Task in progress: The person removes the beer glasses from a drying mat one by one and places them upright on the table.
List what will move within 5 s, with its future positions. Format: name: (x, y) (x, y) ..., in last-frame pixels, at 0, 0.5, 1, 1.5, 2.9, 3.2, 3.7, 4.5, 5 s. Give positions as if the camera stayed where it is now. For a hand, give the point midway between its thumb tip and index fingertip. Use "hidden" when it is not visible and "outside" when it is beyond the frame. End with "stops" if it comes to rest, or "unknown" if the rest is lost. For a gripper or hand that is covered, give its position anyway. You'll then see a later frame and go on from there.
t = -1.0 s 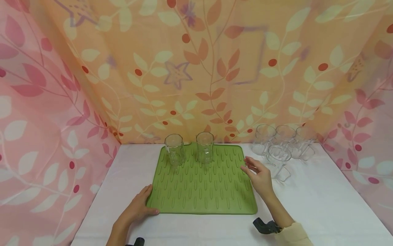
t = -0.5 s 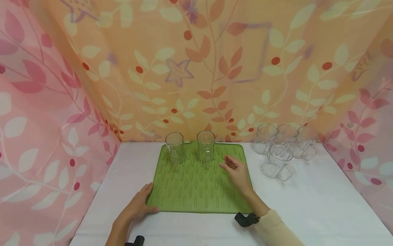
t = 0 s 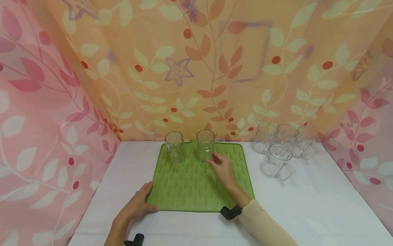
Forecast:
clear glass beer mug: (206, 146) (206, 146) (206, 146) (206, 146) (209, 147) (212, 147) (213, 149) (215, 151) (216, 152)
right hand: (208, 157) (202, 157) (203, 157) (202, 157) (216, 154) (221, 153) (224, 153) (228, 155) (230, 157)

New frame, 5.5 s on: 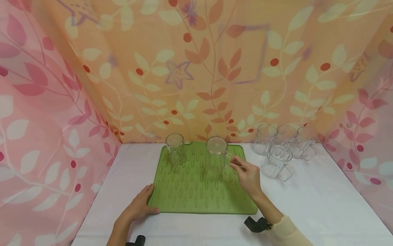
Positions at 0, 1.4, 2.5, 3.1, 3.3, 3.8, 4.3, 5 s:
clear glass beer mug: (216, 156) (216, 159) (213, 160) (210, 162) (209, 164) (208, 165) (205, 168) (204, 169)
left hand: (155, 199) (155, 199) (170, 175) (180, 164) (183, 160) (191, 155) (198, 158) (203, 163)
right hand: (231, 163) (231, 168) (229, 171) (225, 173) (224, 173) (222, 176) (219, 178) (218, 178)

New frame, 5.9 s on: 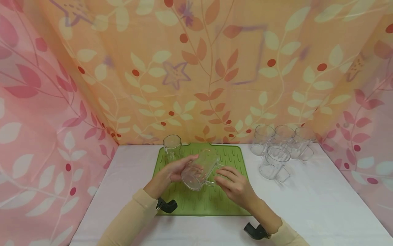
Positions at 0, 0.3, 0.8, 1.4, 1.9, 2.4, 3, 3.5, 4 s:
clear glass beer mug: (201, 170) (200, 170) (200, 169) (199, 171) (200, 176) (202, 178) (204, 179) (204, 179) (207, 178)
left hand: (199, 163) (197, 161) (197, 164) (195, 166) (195, 170) (198, 175) stops
right hand: (214, 182) (213, 184) (217, 176) (222, 170) (225, 168) (223, 170) (222, 173) (222, 174) (226, 172)

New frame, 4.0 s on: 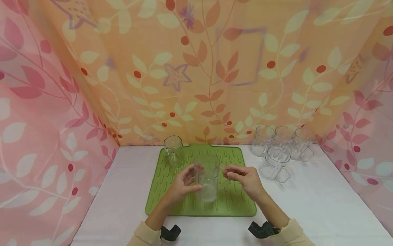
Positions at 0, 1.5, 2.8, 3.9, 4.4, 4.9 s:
clear glass beer mug: (208, 178) (260, 143) (312, 139) (304, 163) (298, 166) (297, 165)
left hand: (201, 176) (168, 186) (155, 198) (153, 202) stops
right hand: (226, 172) (285, 148) (336, 150) (324, 173) (317, 176) (314, 177)

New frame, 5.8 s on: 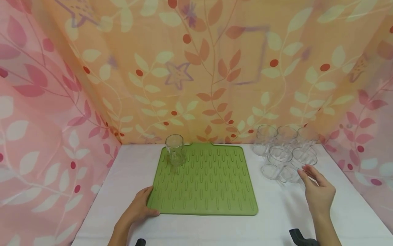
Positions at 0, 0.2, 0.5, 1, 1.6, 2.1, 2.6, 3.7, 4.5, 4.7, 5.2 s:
clear glass beer mug: (176, 150) (176, 150) (176, 150) (176, 150) (176, 150) (176, 150) (176, 149) (179, 150) (184, 150) (185, 150) (188, 150)
right hand: (304, 169) (286, 166) (261, 161) (227, 157) (191, 158) (177, 162) (171, 163) (182, 160) (195, 153) (196, 153) (199, 153)

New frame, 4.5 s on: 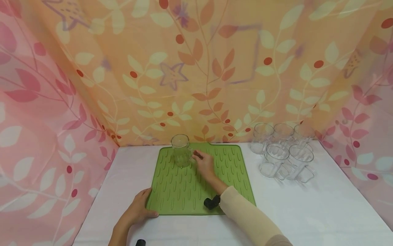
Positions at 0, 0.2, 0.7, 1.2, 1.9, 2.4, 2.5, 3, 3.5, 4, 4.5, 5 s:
clear glass beer mug: (181, 150) (182, 150) (185, 151) (188, 151) (194, 149) (203, 148) (205, 150) (214, 155) (215, 158) (216, 158) (213, 156) (211, 156)
right hand: (192, 153) (193, 153) (196, 153) (200, 153) (208, 151) (219, 152) (221, 153) (231, 160) (233, 163) (233, 162) (231, 162) (230, 162)

